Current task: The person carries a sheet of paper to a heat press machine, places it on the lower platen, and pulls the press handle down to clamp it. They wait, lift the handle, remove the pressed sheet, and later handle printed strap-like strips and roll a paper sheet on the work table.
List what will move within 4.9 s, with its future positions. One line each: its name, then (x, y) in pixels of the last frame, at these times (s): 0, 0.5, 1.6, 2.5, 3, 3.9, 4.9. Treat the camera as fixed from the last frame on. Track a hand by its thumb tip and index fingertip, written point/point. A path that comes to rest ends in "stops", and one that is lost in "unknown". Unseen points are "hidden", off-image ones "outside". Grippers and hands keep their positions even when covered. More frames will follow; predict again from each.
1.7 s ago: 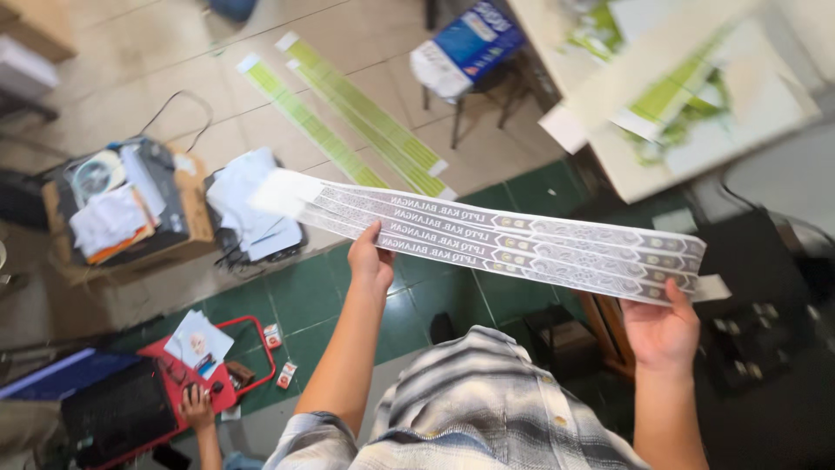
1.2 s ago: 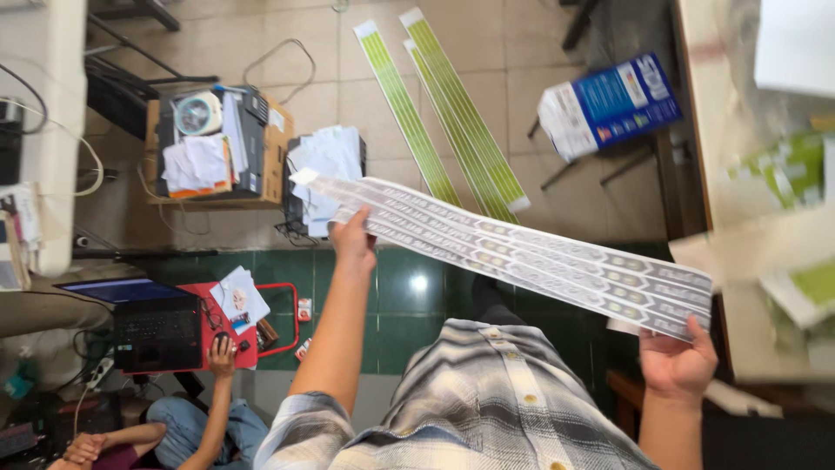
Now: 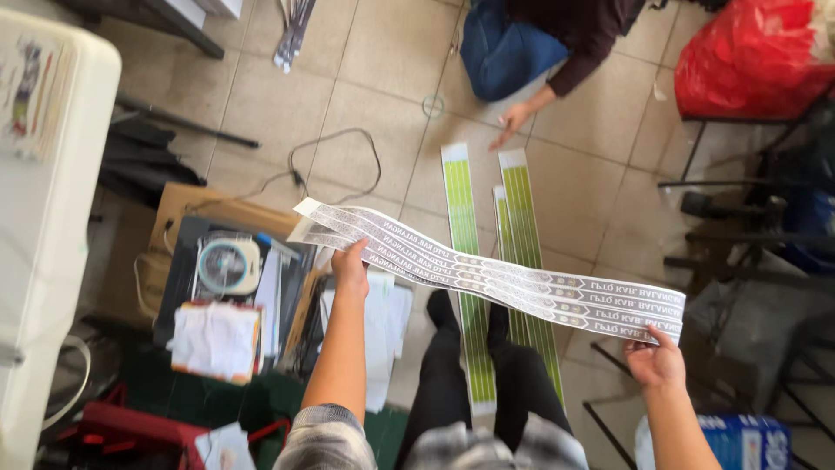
grey printed paper strips: (489, 278) (459, 182) outside stops
left hand: (366, 237)/(356, 225) (374, 161)/(368, 159) (462, 319)/(461, 305) outside outside outside outside
right hand: (650, 315)/(648, 304) (589, 186)/(584, 184) (518, 329)/(521, 321) outside outside outside outside

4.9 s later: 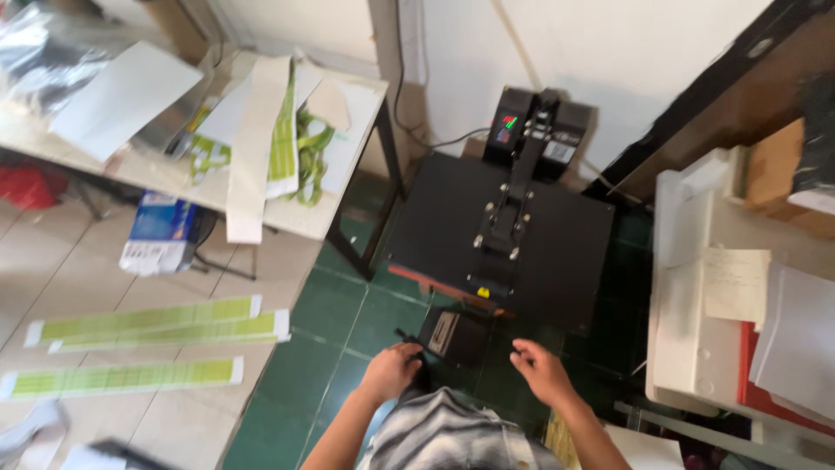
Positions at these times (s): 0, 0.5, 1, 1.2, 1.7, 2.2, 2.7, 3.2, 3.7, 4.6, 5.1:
left hand: (417, 363)/(420, 349) (465, 317)/(472, 306) (476, 300)/(475, 280) (481, 297)/(473, 274) (485, 321)/(473, 301) (499, 302)/(490, 286) (483, 287)/(467, 269) (427, 278)/(421, 263) (420, 292)/(424, 278) (448, 328)/(451, 313) (462, 355)/(462, 335)
right hand: (514, 357)/(516, 343) (539, 364)/(550, 355) (532, 316)/(536, 302) (529, 304)/(528, 285) (533, 303)/(526, 288) (557, 301)/(553, 282) (542, 294)/(541, 271) (501, 289)/(504, 269) (496, 312)/(510, 299) (504, 345)/(516, 331) (507, 372)/(513, 356)

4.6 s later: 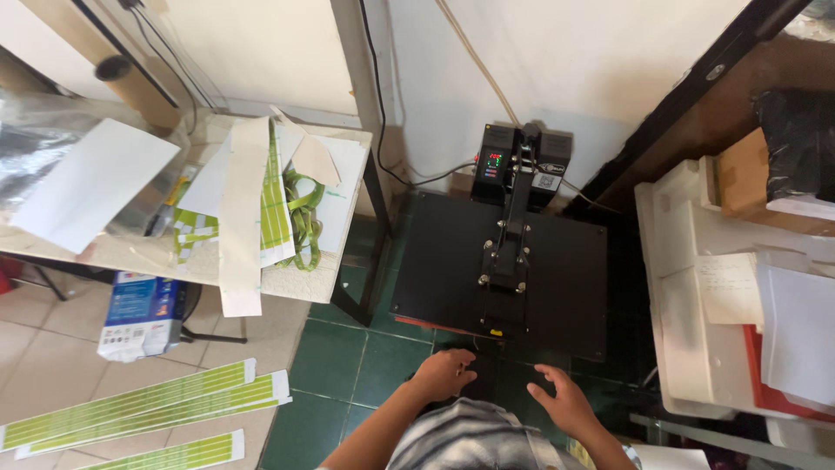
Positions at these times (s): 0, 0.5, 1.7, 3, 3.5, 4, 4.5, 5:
left hand: (473, 377)/(472, 360) (492, 404)/(487, 382) (509, 452)/(504, 428) (499, 447)/(494, 425) (487, 444)/(482, 423) (477, 434)/(472, 413) (480, 398)/(477, 380) (484, 371)/(486, 355)
right hand: (529, 385)/(536, 366) (537, 413)/(539, 393) (562, 437)/(560, 419) (549, 444)/(549, 423) (539, 444)/(536, 422) (524, 438)/(523, 418) (511, 412)/(512, 396) (524, 405)/(531, 391)

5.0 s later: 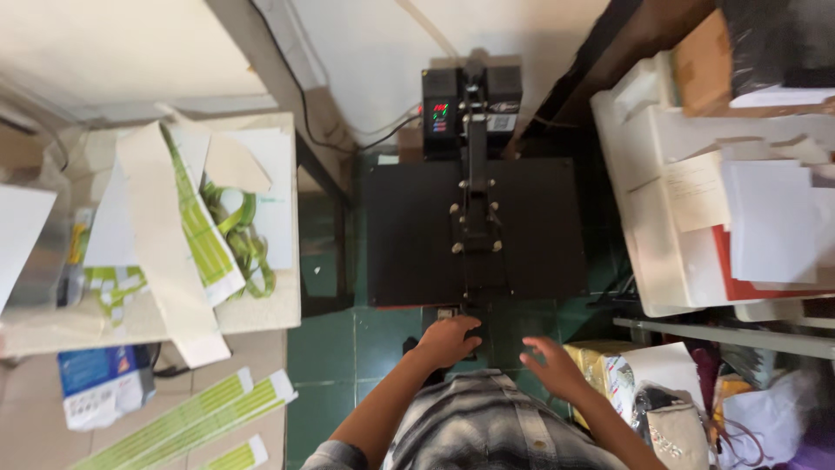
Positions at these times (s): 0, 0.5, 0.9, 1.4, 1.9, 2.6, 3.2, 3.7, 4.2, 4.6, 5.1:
black heat press handle: (480, 272) (480, 272) (480, 272) (486, 276) (483, 292) (486, 283) (508, 252) (541, 108) (554, 78) (579, 62) (572, 49)
black upper press platen: (475, 230) (475, 230) (475, 230) (475, 230) (475, 230) (475, 230) (484, 222) (497, 202) (493, 191) stops
red sliding lower platen: hidden hidden hidden hidden hidden hidden (522, 296) (522, 296) (522, 296) (486, 277) (483, 279)
left hand: (478, 341)/(477, 323) (455, 335)/(455, 319) (470, 313)/(463, 284) (510, 318)/(489, 279) (491, 323)/(489, 322) (498, 297)/(494, 295) (524, 266)/(518, 247) (570, 120)/(558, 73) (573, 286)/(562, 265) (499, 324)/(490, 311) (502, 333)/(493, 320)
right hand: (522, 358)/(526, 341) (556, 383)/(562, 378) (553, 342)/(555, 333) (501, 242)/(495, 259) (500, 252)/(489, 275) (499, 231)/(495, 263) (518, 248)/(518, 235) (524, 119)/(540, 72) (518, 89)/(546, 62) (563, 86)/(581, 56) (533, 239)/(555, 177)

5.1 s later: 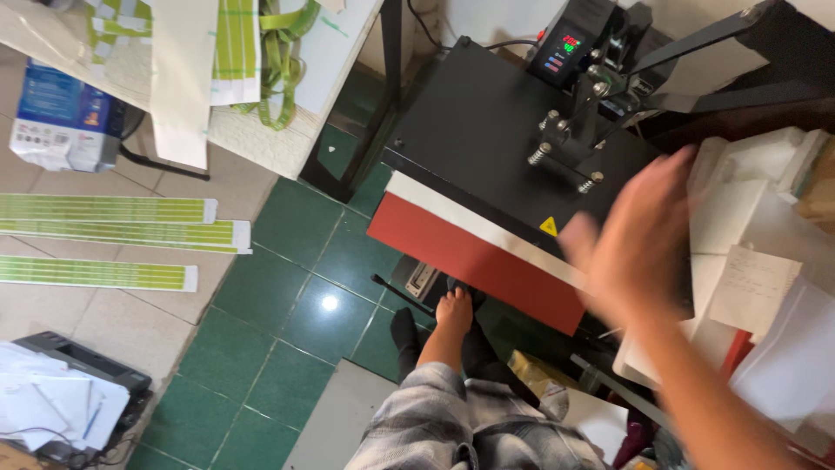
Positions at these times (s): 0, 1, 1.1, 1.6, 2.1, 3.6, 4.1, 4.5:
red sliding lower platen: (483, 248) (470, 271) stops
long cream paper sheet: (483, 230) (483, 230) (483, 230) (483, 230) (483, 230) (410, 245) (416, 251) (419, 273)
left hand: (467, 308)/(466, 291) (439, 363)/(437, 342) (438, 380)/(434, 347) (412, 375)/(402, 351) (344, 273)/(334, 265) (347, 260)/(373, 219) (355, 265)/(374, 225) (349, 275)/(375, 225)
right hand: (576, 234)/(650, 180) (513, 449)/(526, 434) outside/(525, 460) (493, 416)/(504, 406) (394, 312)/(404, 299) (372, 280)/(380, 259) (399, 324)/(411, 303) (431, 365)/(446, 344)

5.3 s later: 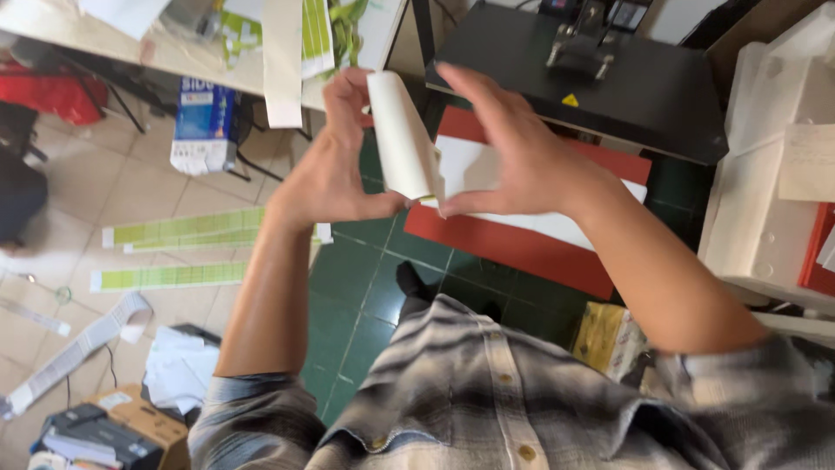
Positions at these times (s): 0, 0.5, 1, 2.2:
long cream paper sheet: (404, 137) (316, 179) (274, 140) (331, 21)
left hand: (408, 195)/(367, 78) (301, 238)/(258, 142) (241, 173)/(228, 165) (299, 107)/(287, 99)
right hand: (450, 212)/(451, 77) (306, 232)/(275, 107) (217, 165)/(232, 72) (336, 79)/(354, 69)

